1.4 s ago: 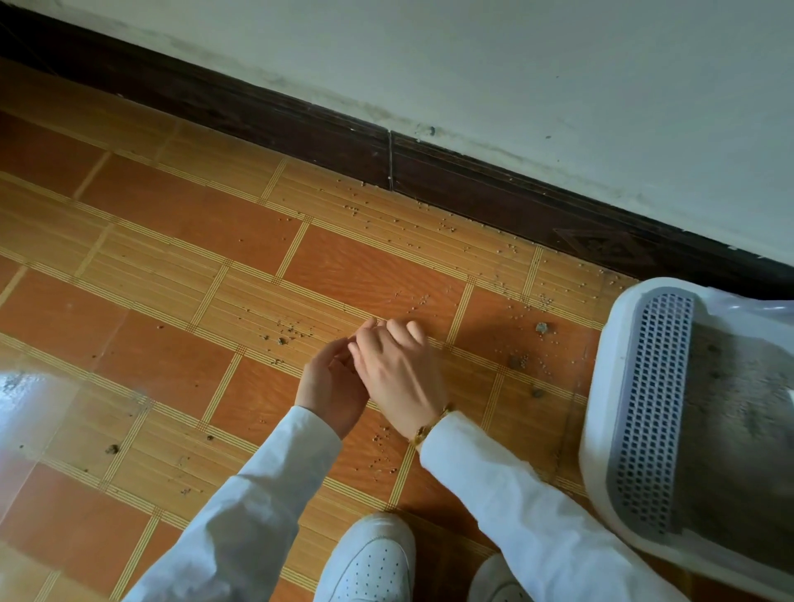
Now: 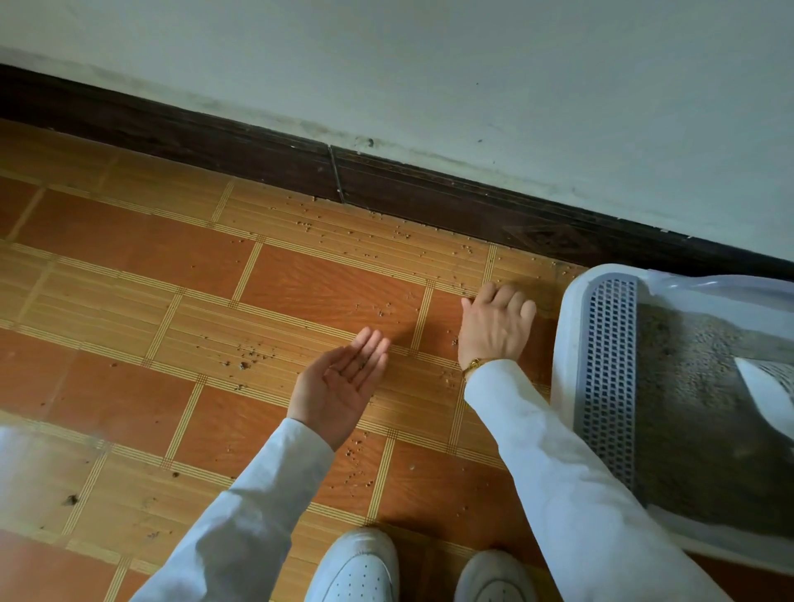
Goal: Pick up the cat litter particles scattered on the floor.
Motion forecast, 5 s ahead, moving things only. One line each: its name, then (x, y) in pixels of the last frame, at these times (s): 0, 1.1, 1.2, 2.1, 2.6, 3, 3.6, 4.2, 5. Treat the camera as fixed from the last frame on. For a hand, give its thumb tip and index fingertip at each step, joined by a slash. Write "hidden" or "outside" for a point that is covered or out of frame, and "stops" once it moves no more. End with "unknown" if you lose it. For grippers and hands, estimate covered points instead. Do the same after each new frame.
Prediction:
left hand: (355, 349)/(383, 336) (408, 386)/(442, 382) (408, 386)/(441, 382) (390, 367)/(421, 359) (386, 364)/(415, 355) (389, 368)/(418, 361) (384, 366)/(412, 358) (388, 364)/(416, 354) (390, 372)/(419, 365)
right hand: (471, 298)/(489, 301) (492, 388)/(515, 389) (493, 393)/(510, 394) (426, 362)/(435, 368) (479, 352)/(505, 354) (473, 361)/(472, 359) (468, 346)/(470, 345) (453, 362)/(466, 367) (446, 360)/(451, 369)

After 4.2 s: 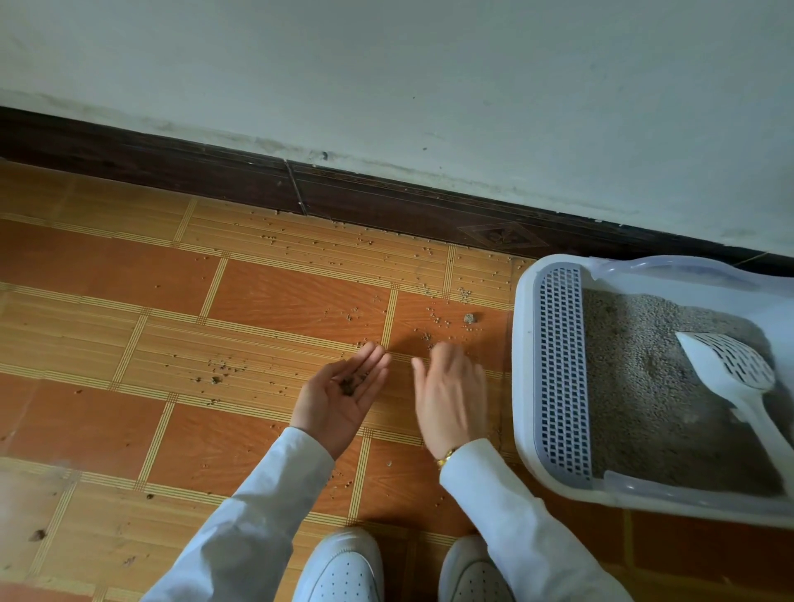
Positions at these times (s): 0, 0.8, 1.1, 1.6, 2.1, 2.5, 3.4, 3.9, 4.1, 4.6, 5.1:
right hand: (419, 356)/(433, 361) (413, 355)/(419, 363) (426, 331)/(448, 334) (419, 343)/(421, 345) (425, 334)/(440, 334) (375, 365)/(378, 364) (376, 371)/(383, 371) (436, 345)/(430, 347) (376, 358)/(380, 361) (448, 331)/(444, 326) (401, 323)/(414, 328)

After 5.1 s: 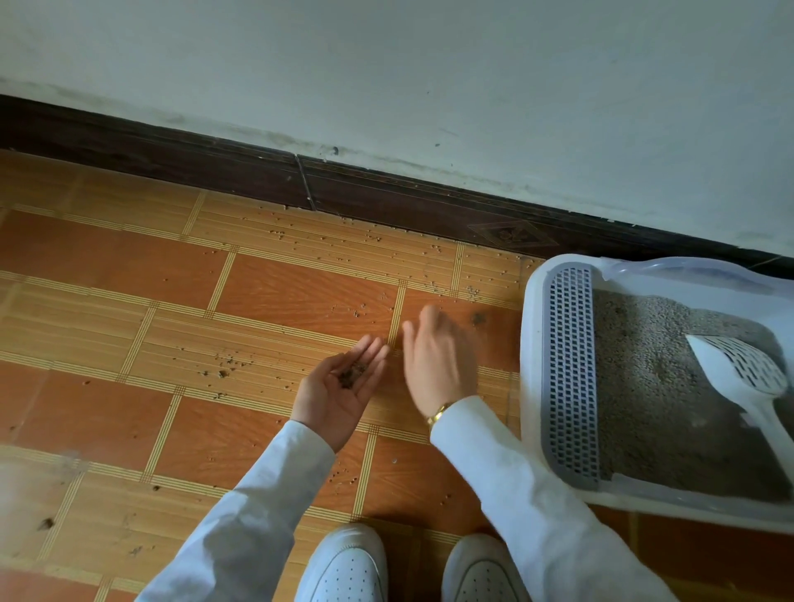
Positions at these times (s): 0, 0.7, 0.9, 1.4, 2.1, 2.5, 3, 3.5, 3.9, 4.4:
handful of cat litter particles: (347, 377) (353, 380) (355, 382) (351, 381) (363, 395) (371, 410) (392, 424) (385, 425) (376, 425) (370, 416)
left hand: (356, 356)/(382, 343) (358, 361)/(385, 349) (360, 359)/(382, 351) (357, 361)/(383, 350) (372, 374)/(398, 367) (378, 389)/(409, 382) (399, 403)/(431, 400) (392, 404)/(424, 401) (382, 402)/(415, 397) (375, 397)/(406, 390)
right hand: (409, 321)/(422, 326) (440, 353)/(438, 349) (378, 364)/(382, 357) (442, 344)/(434, 349) (454, 385)/(479, 386) (473, 458)/(486, 466) (501, 458)/(530, 463) (507, 465)/(516, 461) (430, 442)/(440, 447) (441, 512)/(450, 494)

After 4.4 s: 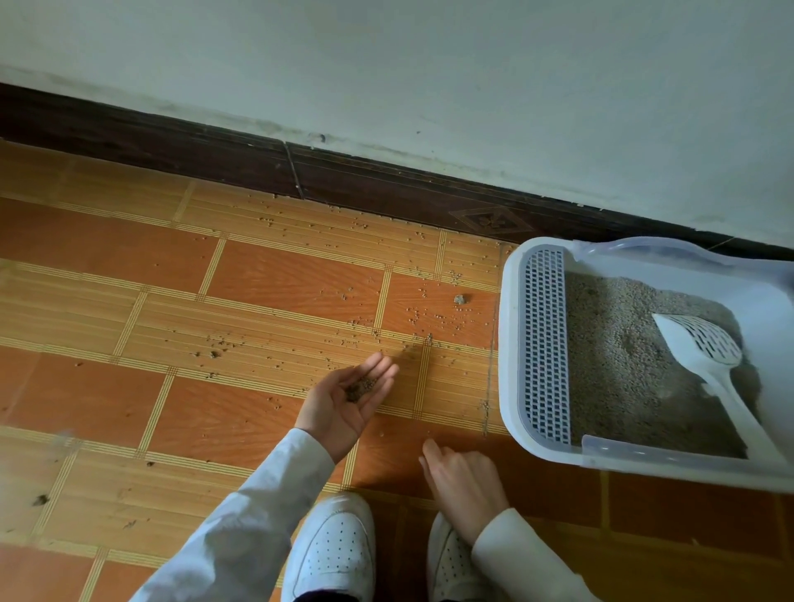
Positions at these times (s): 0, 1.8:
handful of cat litter particles: (357, 390) (347, 282)
large gray litter clump: (459, 299) (396, 285)
left hand: (362, 371)/(392, 365) (340, 266)/(362, 240)
right hand: (426, 481)/(434, 464) (406, 263)/(386, 241)

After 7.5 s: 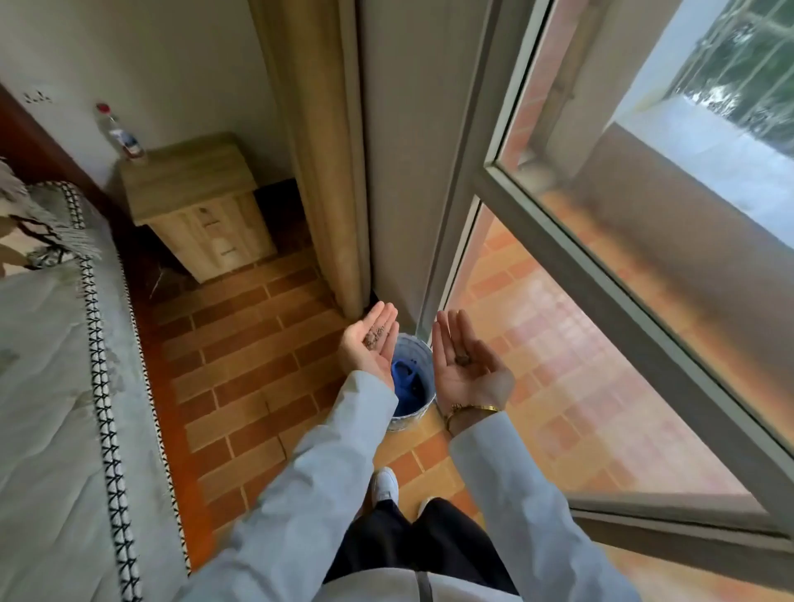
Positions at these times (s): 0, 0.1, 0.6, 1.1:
large gray litter clump: (462, 359) (462, 354) (453, 344) hidden
left hand: (366, 324)/(389, 306) (380, 314)/(393, 308) (392, 337)/(392, 323) (372, 321)/(372, 311)
right hand: (463, 342)/(446, 319) (466, 337)/(450, 315) (454, 333)/(442, 319) (420, 317)/(415, 323)

